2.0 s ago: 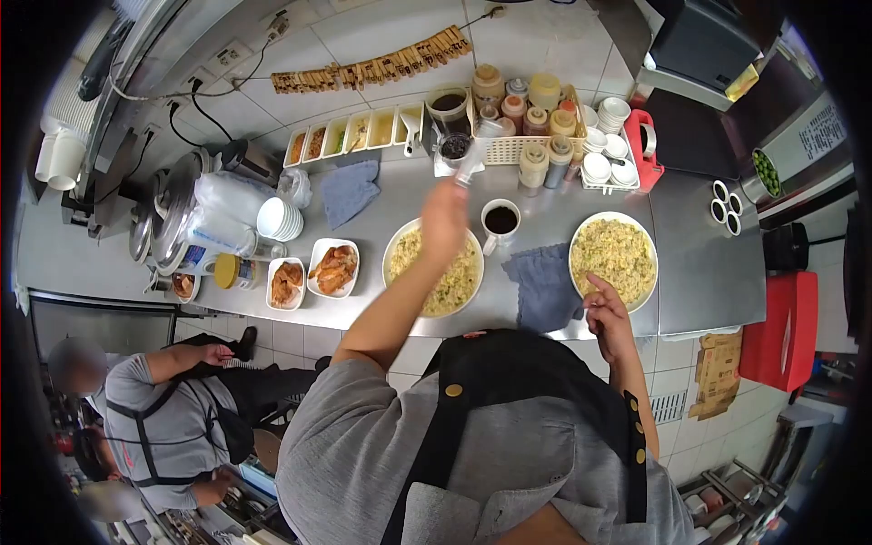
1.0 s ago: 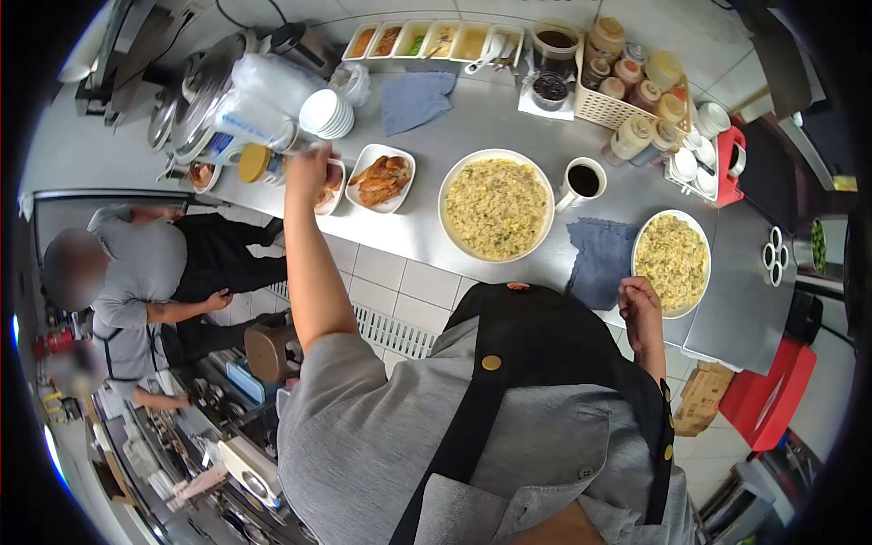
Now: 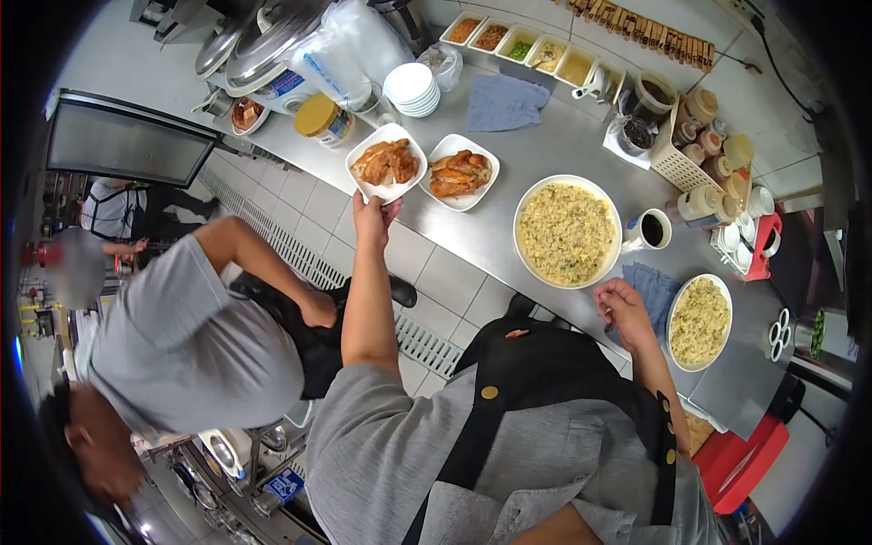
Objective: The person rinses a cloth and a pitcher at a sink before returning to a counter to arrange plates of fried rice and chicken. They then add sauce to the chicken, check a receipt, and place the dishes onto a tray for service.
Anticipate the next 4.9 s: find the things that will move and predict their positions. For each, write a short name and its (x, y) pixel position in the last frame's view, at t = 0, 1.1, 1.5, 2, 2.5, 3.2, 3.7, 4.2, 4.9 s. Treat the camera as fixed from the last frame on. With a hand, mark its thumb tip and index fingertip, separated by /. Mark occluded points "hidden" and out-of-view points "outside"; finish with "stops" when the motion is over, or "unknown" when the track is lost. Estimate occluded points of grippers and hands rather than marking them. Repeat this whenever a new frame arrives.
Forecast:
square white plate of fried chicken: (386, 163) (745, 350) (759, 342) (751, 334) (756, 332) (742, 314) (735, 302) (736, 304) (753, 360)
squeeze bottle of pale sauce: (696, 204) (697, 201) (738, 236) (779, 283) (758, 281) (461, 204) (410, 169) (418, 171) (684, 186)
left hand: (380, 200)/(365, 185) (711, 221)/(704, 186) (743, 259)/(762, 241) (783, 323)/(793, 328) (763, 302)/(784, 298) (486, 216)/(485, 177) (430, 169)/(436, 149) (426, 194)/(416, 158) (696, 214)/(696, 178)
right hand: (603, 294)/(598, 292) (747, 380)/(745, 365) (759, 371)/(757, 360) (757, 353)/(752, 347) (760, 356)/(756, 347) (747, 347)/(743, 338) (739, 339)/(736, 330) (739, 341)/(735, 332) (744, 395)/(742, 385)

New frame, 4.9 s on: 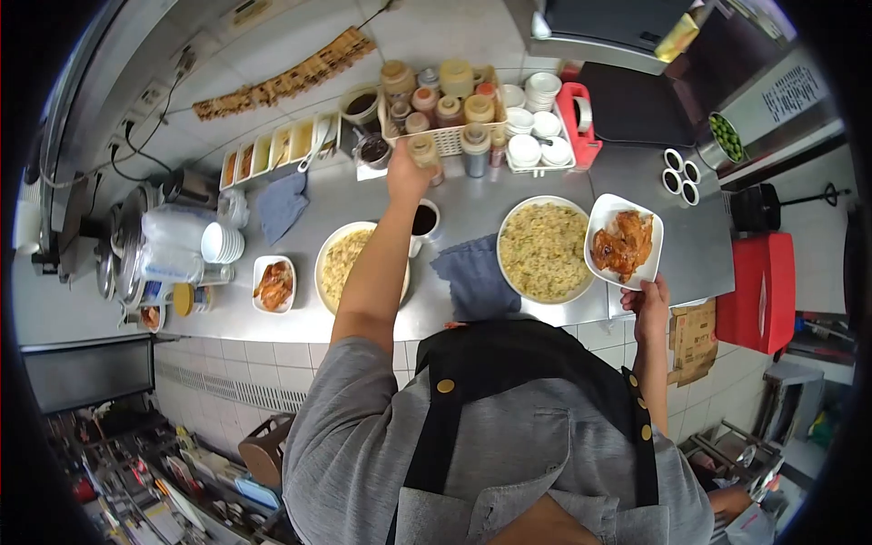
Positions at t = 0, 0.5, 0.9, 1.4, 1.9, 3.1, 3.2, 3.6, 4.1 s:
square white plate of fried chicken: (624, 241) (650, 242) (624, 226) (612, 223) (588, 220) (424, 228) (411, 232) (391, 252) (416, 245)
squeeze bottle of dark sauce: (476, 150) (472, 144) (557, 166) (583, 188) (544, 173) (355, 249) (342, 257) (261, 302) (229, 306)
left hand: (444, 172)/(419, 145) (503, 155)/(475, 136) (559, 184)/(586, 153) (610, 201)/(630, 192) (558, 177)/(582, 163) (347, 274)/(354, 233) (346, 289)/(335, 239) (267, 317)/(252, 293) (233, 297)/(235, 290)
right hand: (646, 280)/(638, 271) (672, 280)/(666, 264) (654, 253)/(645, 243) (642, 241)/(633, 237) (627, 238)/(617, 235) (473, 237)/(463, 236) (461, 241)/(450, 241) (439, 259)/(428, 254) (461, 256)/(450, 250)

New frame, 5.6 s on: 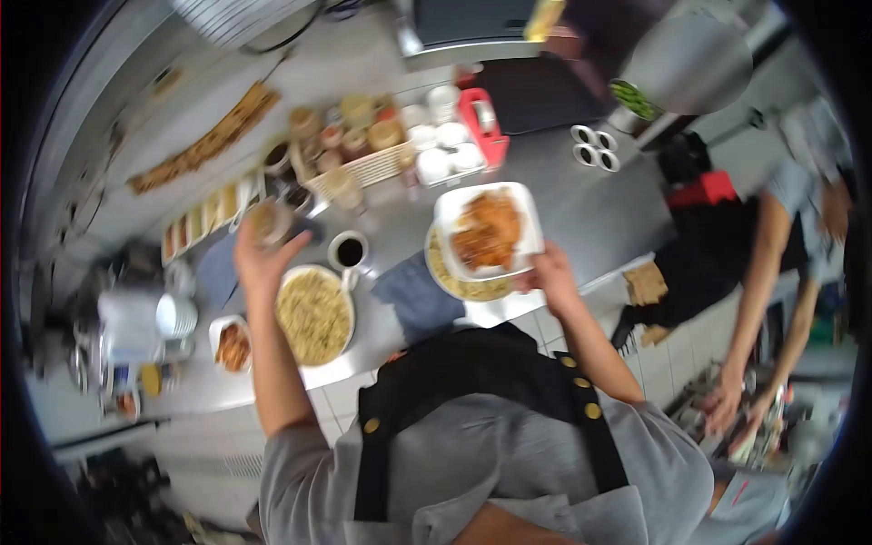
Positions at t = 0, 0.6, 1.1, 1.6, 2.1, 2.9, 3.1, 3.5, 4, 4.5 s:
square white plate of fried chicken: (488, 230) (567, 201) (561, 180) (560, 191) (570, 180) (575, 85) (562, 75) (552, 69) stops
square white plate of fried chicken: (232, 345) (232, 345) (232, 345) (231, 347) (253, 314) (544, 90) (523, 77) (518, 71) stops
squeeze bottle of dark sauce: (270, 223) (386, 179) stops
left hand: (304, 237)/(270, 207) (404, 188)/(375, 167) (264, 323)/(260, 330) (242, 362)/(241, 353) (251, 354)/(241, 340) (535, 106)/(526, 100) (516, 91)/(510, 87) (510, 82)/(507, 82) (496, 185)/(495, 189) (327, 351)/(338, 342)
right hand: (532, 254)/(524, 246) (599, 230)/(589, 224) (593, 204)/(583, 201) (588, 221)/(580, 220) (589, 210)/(583, 207) (594, 97)/(592, 91) (581, 86)/(577, 79) (572, 75)/(567, 72) (553, 189)/(544, 186) (525, 246)/(516, 238)

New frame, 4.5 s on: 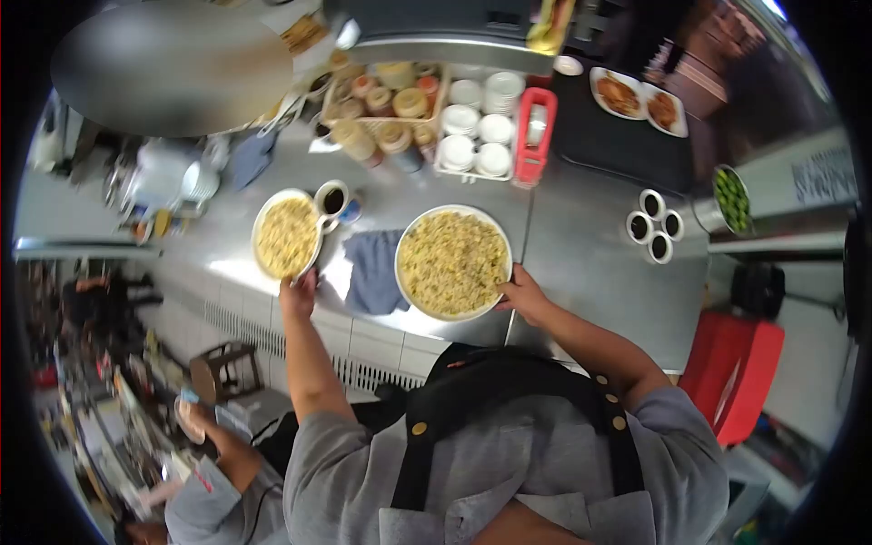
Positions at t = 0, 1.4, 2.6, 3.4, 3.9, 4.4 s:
round white bowl of fried rice: (454, 262) (599, 148) stops
round white bowl of fried rice: (287, 236) (538, 260) (572, 240) stops
white paper receipt: hidden hidden (471, 265) (485, 280) stops
left hand: (287, 272)/(302, 268) (502, 292)/(493, 268) (458, 284)/(437, 252) (459, 327)/(469, 302) (418, 302)/(424, 277) (431, 306)/(433, 280)
right hand: (498, 284)/(499, 270) (608, 251)/(603, 246) (502, 323)/(483, 301) (509, 328)/(481, 314) stops

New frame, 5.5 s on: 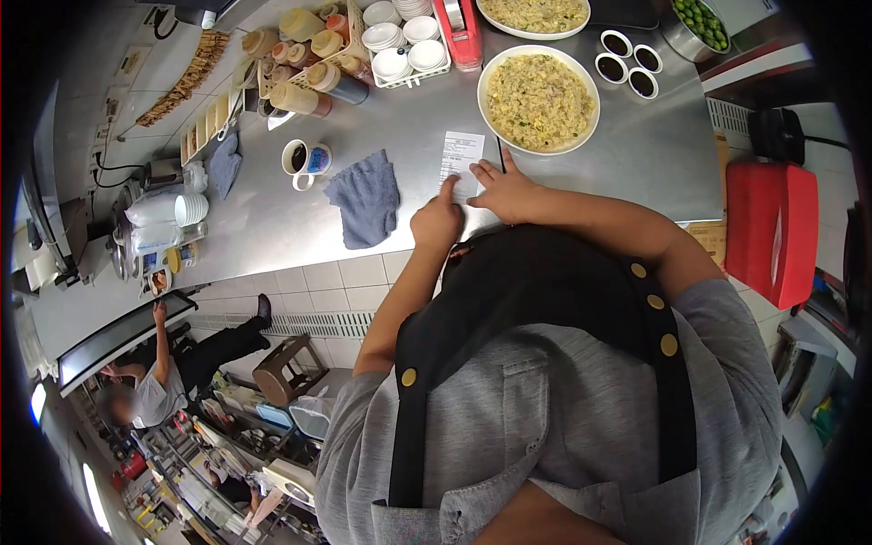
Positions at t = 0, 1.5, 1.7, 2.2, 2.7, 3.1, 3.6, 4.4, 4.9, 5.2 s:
white paper receipt: (462, 165) (470, 111) (468, 107) (491, 150) (457, 157) (448, 151) (257, 113) hidden hidden hidden
left hand: (453, 207)/(455, 180) (378, 118)/(452, 96) (413, 124)/(454, 106) (433, 158)/(475, 143) (407, 165)/(444, 154) (402, 158)/(435, 147) (277, 150)/(275, 131) unknown
right hand: (490, 206)/(472, 203) (516, 147)/(503, 132) (533, 144)/(522, 125) outside outside outside (586, 53)/(599, 30) (707, 158)/(722, 147) (700, 148)/(713, 135) unknown

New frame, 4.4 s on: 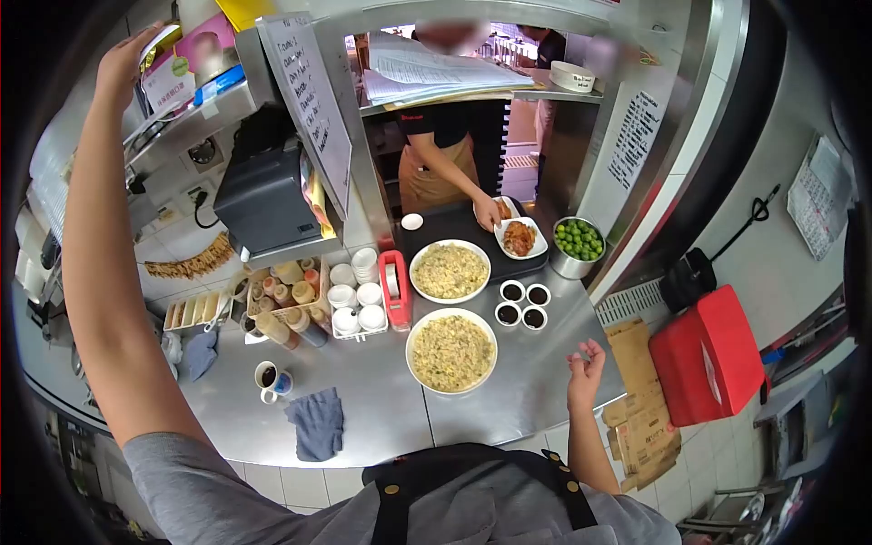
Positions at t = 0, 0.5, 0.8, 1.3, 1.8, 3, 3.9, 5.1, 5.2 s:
blue-grey cloth: (316, 424) (316, 424) (316, 424) (313, 420) (382, 432) (574, 370) (566, 347) (567, 362) (567, 362)
left hand: (155, 23)/(155, 28) (168, 98)/(150, 108) unknown

